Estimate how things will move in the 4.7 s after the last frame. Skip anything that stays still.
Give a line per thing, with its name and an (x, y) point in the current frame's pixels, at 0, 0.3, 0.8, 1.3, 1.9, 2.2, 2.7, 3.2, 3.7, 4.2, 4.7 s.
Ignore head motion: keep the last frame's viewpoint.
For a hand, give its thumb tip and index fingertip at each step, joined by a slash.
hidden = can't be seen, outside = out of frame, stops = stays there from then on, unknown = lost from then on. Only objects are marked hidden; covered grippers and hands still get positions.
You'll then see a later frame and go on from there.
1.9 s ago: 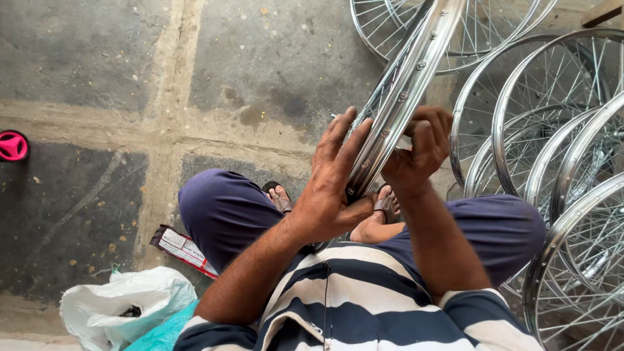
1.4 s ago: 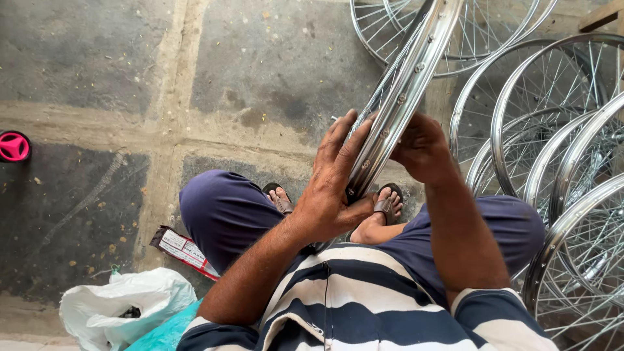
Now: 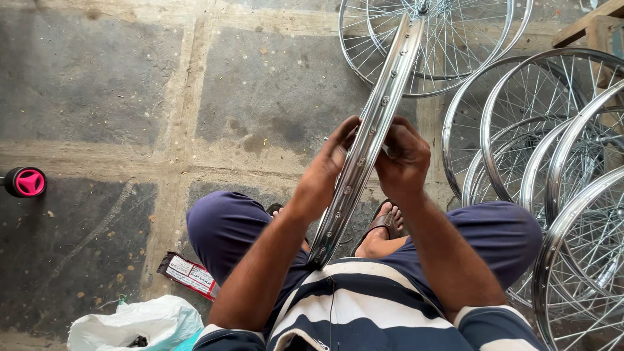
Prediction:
chrome spoked bicycle wheel: (369, 138) (371, 138) (376, 146) (377, 150) (369, 154) (376, 150) (377, 132) (376, 138) (378, 121) (363, 135) (360, 139)
left hand: (353, 163)/(352, 122) (352, 132)/(370, 133) (358, 135)/(373, 124) (367, 137)/(382, 138) (352, 142)/(370, 143) (356, 143)/(372, 134) (351, 143)/(370, 138) (357, 138)/(374, 134) (356, 224)/(346, 152) (353, 211)/(333, 136) (352, 208)/(337, 136)
right hand: (368, 140)/(371, 124) (375, 146)/(376, 124) (385, 146)/(386, 129) (383, 158)/(384, 133) (365, 160)/(369, 128) (361, 140)/(374, 123) (359, 133)/(373, 125) (360, 151)/(364, 125) (389, 127)/(380, 122) (380, 138)/(369, 128) (356, 147)/(369, 139)

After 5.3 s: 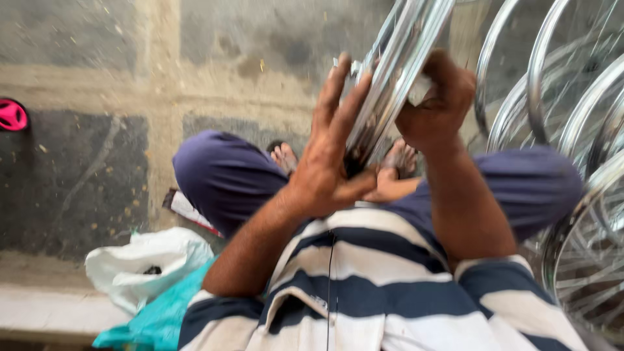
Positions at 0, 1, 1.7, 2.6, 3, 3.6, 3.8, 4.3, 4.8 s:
chrome spoked bicycle wheel: (395, 78) (410, 35) (410, 44) (406, 37) (404, 36) (407, 35) (406, 35) (406, 41) (400, 43)
left hand: (378, 165)/(359, 81) (367, 172)/(359, 84) stops
right hand: (379, 83)/(397, 54) (375, 99)/(399, 77) (366, 104)/(372, 73) (381, 90)/(401, 82) (405, 91)/(388, 62) (397, 84)/(391, 66) (392, 98)/(384, 66) (398, 87)/(393, 61) (377, 88)/(396, 75)

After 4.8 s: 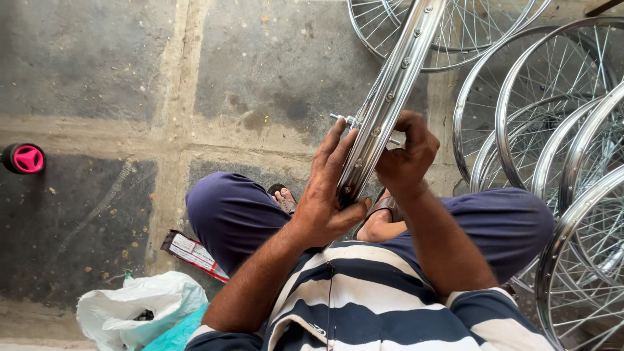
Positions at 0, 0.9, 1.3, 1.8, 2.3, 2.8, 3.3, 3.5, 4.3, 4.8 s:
chrome spoked bicycle wheel: (388, 100) (382, 115) (381, 117) (383, 121) (375, 121) (371, 121) (358, 114) (359, 115) (358, 123) (371, 116)
small round metal spoke wrench: hidden hidden (407, 116) (406, 115) (397, 115) (388, 116) (379, 116) (375, 119) (384, 110) hidden
left hand: (363, 203)/(351, 132) (375, 185)/(355, 101) (359, 116)/(379, 110) (365, 121)/(381, 116) (359, 113)/(376, 109) (352, 105)/(374, 104) (364, 161)/(348, 88) (364, 164)/(347, 90) (343, 125)/(358, 114) (375, 163)/(356, 90)
right hand: (371, 135)/(387, 125) (380, 130)/(385, 106) (378, 125)/(389, 106) (391, 128)/(396, 114) (369, 150)/(386, 108) (380, 143)/(384, 125) (374, 131)/(385, 115) (369, 135)/(377, 120) (370, 137)/(376, 112) (371, 128)/(385, 118)

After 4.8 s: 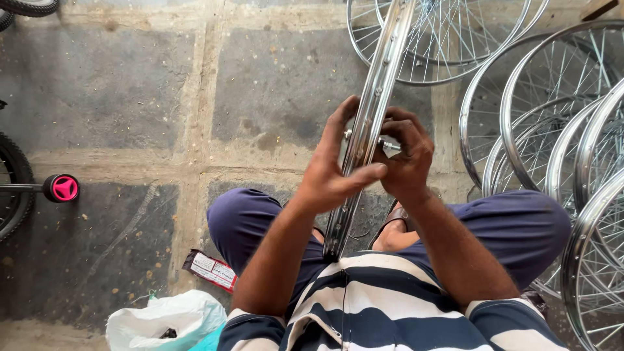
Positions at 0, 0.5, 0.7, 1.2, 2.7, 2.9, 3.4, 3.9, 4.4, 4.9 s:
chrome spoked bicycle wheel: (366, 127) (361, 125) (370, 126) (362, 137) (377, 137) (379, 135) (383, 117) (359, 129) (368, 128) (370, 125)
left hand: (371, 170)/(349, 103) (365, 174)/(342, 101) (370, 181)/(352, 108) (351, 137)/(368, 131) (354, 148)/(373, 135) (363, 139)/(378, 133) (373, 213)/(359, 151) (360, 192)/(339, 120) (368, 197)/(341, 122) (364, 196)/(348, 120)
right hand: (367, 138)/(378, 127) (366, 139)/(369, 127) (375, 137)/(375, 114) (370, 151)/(370, 119) (360, 149)/(372, 122) (369, 162)/(365, 127) (384, 124)/(377, 115) (371, 147)/(371, 132) (368, 156)/(364, 125) (389, 142)/(382, 122)

